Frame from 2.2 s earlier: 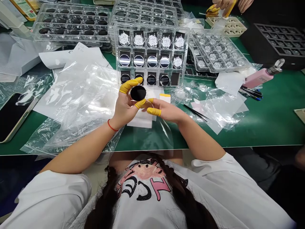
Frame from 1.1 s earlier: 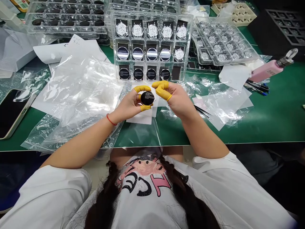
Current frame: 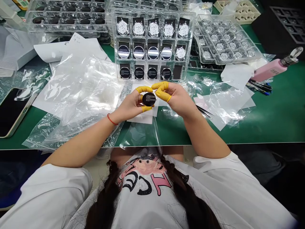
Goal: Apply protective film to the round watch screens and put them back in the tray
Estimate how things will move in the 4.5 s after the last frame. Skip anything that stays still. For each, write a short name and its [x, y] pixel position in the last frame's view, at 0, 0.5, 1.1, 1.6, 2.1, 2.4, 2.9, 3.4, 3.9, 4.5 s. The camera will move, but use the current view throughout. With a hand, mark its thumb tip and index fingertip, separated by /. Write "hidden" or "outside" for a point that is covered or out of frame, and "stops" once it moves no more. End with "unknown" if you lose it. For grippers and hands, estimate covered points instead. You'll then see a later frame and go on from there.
round black watch screen: [149, 99] [149, 99] [149, 99] [149, 99] [148, 98] [147, 97] [147, 96] [149, 100] [143, 91] [142, 91]
small yellow and white scraper: hidden hidden hidden hidden hidden [166, 92] [161, 84] [154, 90] [146, 101] [145, 100]
left hand: [152, 109]/[151, 92] [152, 109]/[151, 92] [153, 109]/[151, 91] [153, 109]/[151, 91] [152, 109]/[151, 91] [151, 108]/[149, 91] [151, 106]/[149, 90] [151, 109]/[151, 93] [148, 104]/[145, 86] [149, 102]/[144, 84]
right hand: [153, 93]/[158, 96] [151, 93]/[154, 96] [151, 93]/[154, 96] [151, 93]/[154, 95] [153, 91]/[155, 92] [163, 97]/[165, 89] [159, 87]/[159, 87] [154, 91]/[156, 93] [153, 99]/[147, 103] [151, 99]/[145, 100]

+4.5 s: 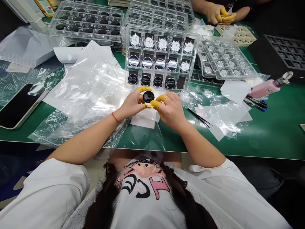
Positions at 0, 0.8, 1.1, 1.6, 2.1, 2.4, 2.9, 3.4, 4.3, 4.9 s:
round black watch screen: [148, 97] [180, 80] [179, 82] stops
round black watch screen: [185, 66] [185, 66] [185, 66] [185, 66] [185, 66] [185, 66] [185, 66] [185, 66] [184, 66] [148, 103]
small yellow and white scraper: [151, 106] [167, 103] stops
blank clear backing sheet: [144, 136] [144, 136] [144, 136] [144, 136] [217, 91] [229, 116] [229, 118] [229, 118] hidden hidden
left hand: [154, 108]/[151, 91] [152, 106]/[151, 88] [150, 99]/[148, 86] [150, 98]/[147, 86] [142, 89]/[137, 76] [140, 88]/[137, 77] [143, 99]/[146, 88] [137, 94]/[141, 83] [142, 103]/[149, 95] [157, 108]/[157, 98]
right hand: [156, 105]/[151, 106] [178, 77]/[180, 76] [181, 81]/[181, 76] [182, 81]/[184, 74] [219, 100]/[220, 97] [239, 117]/[253, 113] [176, 115]/[174, 109] [153, 126]/[152, 125] [184, 71]/[181, 67] [155, 105]/[151, 106]

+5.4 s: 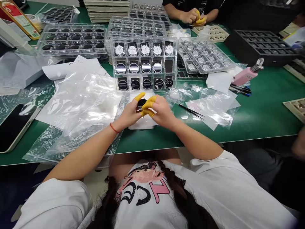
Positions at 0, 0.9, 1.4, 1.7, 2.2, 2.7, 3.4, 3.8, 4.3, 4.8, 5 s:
round black watch screen: [142, 103] [140, 100] [142, 103] [146, 104] [22, 111] [50, 132] [57, 170] [73, 188] [92, 96] [84, 64] [151, 94]
clear sheet of printed films: hidden hidden hidden [106, 138] [106, 138] [109, 138] [111, 181] [120, 178] [134, 89] [155, 83] [155, 67]
small white wiping cloth: hidden [139, 104] [136, 107] [149, 89] [148, 101] stops
left hand: [148, 111]/[145, 93] [144, 110]/[141, 97] [147, 112]/[145, 101] [151, 112]/[147, 98] [51, 129]/[13, 99] [65, 143]/[39, 123] [71, 176]/[63, 158] [91, 191]/[73, 173] [113, 109]/[83, 84] [117, 89]/[89, 56] [164, 102]/[143, 72]
right hand: [148, 102]/[147, 103] [145, 103]/[143, 103] [142, 108]/[139, 106] [151, 95]/[149, 94] [100, 151]/[105, 150] [88, 136]/[96, 121] [114, 214]/[108, 204] [138, 195]/[130, 169] [152, 95]/[155, 90] [178, 76]/[179, 70] [163, 93]/[159, 79]

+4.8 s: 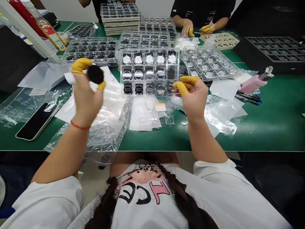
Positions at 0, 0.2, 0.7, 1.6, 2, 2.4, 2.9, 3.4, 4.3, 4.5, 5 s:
round black watch screen: [95, 74] [146, 99] [134, 85] [140, 97] [140, 97] [150, 107] [150, 109] [150, 108] [147, 106] stops
small yellow and white scraper: [160, 107] [160, 107] [160, 107] [160, 107] [160, 107] hidden hidden hidden [161, 107] [162, 104] [149, 105]
clear sheet of printed films: [155, 89] [153, 76] [153, 92] [152, 125] [151, 126] [144, 135] [144, 136] [137, 137] stops
left hand: [120, 94]/[100, 69] [156, 108]/[140, 82] [145, 95]/[132, 75] [147, 103]/[141, 91] [147, 103]/[141, 91] [154, 117]/[152, 102] [155, 118]/[152, 104] [154, 117]/[152, 104] [153, 113]/[149, 102] stops
right hand: [175, 84]/[176, 79] [157, 99]/[156, 88] [164, 85]/[165, 75] [156, 102]/[158, 97] [159, 99]/[161, 99] [152, 103]/[156, 106] [151, 105]/[154, 106] [151, 104]/[154, 106] [161, 111]/[160, 105] [161, 105]/[162, 104] [150, 106]/[150, 107]

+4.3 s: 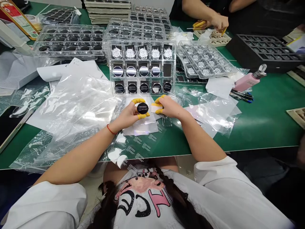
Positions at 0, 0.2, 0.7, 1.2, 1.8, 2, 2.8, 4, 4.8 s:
round black watch screen: [142, 108] [142, 109] [142, 109] [143, 110] [139, 103] [139, 103] [171, 64] [167, 71] [167, 71]
round black watch screen: [168, 53] [168, 53] [168, 53] [168, 53] [168, 53] [168, 53] [168, 53] [143, 111] [143, 115]
small yellow and white scraper: [157, 107] [158, 104] [145, 106] [148, 100] [140, 112] [152, 99] [156, 102] stops
left hand: [148, 116]/[144, 103] [148, 115]/[144, 103] [147, 116]/[143, 103] [149, 118]/[147, 104] [145, 112]/[140, 98] [144, 110]/[140, 97] [144, 113]/[143, 97] [150, 120]/[148, 98] [151, 122]/[149, 111]
right hand: [157, 112]/[156, 106] [157, 105]/[158, 105] [145, 108]/[145, 109] [151, 102]/[150, 104] [145, 111]/[139, 113] [153, 99]/[150, 96] [173, 65]/[171, 58] [145, 108]/[143, 105] [174, 98]/[178, 96]

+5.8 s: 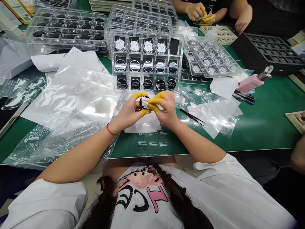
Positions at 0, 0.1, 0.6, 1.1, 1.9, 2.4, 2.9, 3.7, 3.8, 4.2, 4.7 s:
round black watch screen: [144, 102] [145, 102] [149, 104] [133, 87] [133, 90] [151, 106] [151, 107] [151, 106] [151, 106] [149, 105] [156, 103]
clear sheet of printed films: [152, 143] [152, 143] [152, 143] [147, 129] [152, 126] [146, 145] stops
small white wiping cloth: [145, 102] [139, 109] [151, 86] [151, 95] [151, 95] hidden hidden hidden hidden [154, 96] [157, 98]
left hand: [152, 112]/[147, 97] [151, 113]/[147, 99] [154, 113]/[148, 98] [142, 95]/[132, 83] [141, 98]/[135, 91] [153, 114]/[150, 100] [154, 115]/[150, 100] [153, 115]/[150, 100] [153, 115]/[150, 100] [154, 113]/[149, 100] [156, 112]/[147, 98]
right hand: [147, 103]/[144, 104] [144, 107]/[141, 108] [155, 91]/[155, 89] [162, 98]/[160, 88] [167, 90]/[167, 92] [154, 99]/[156, 103] [151, 101]/[153, 105] [151, 101]/[153, 104] [151, 102]/[153, 104] [158, 98]/[159, 96] [166, 99]/[166, 99]

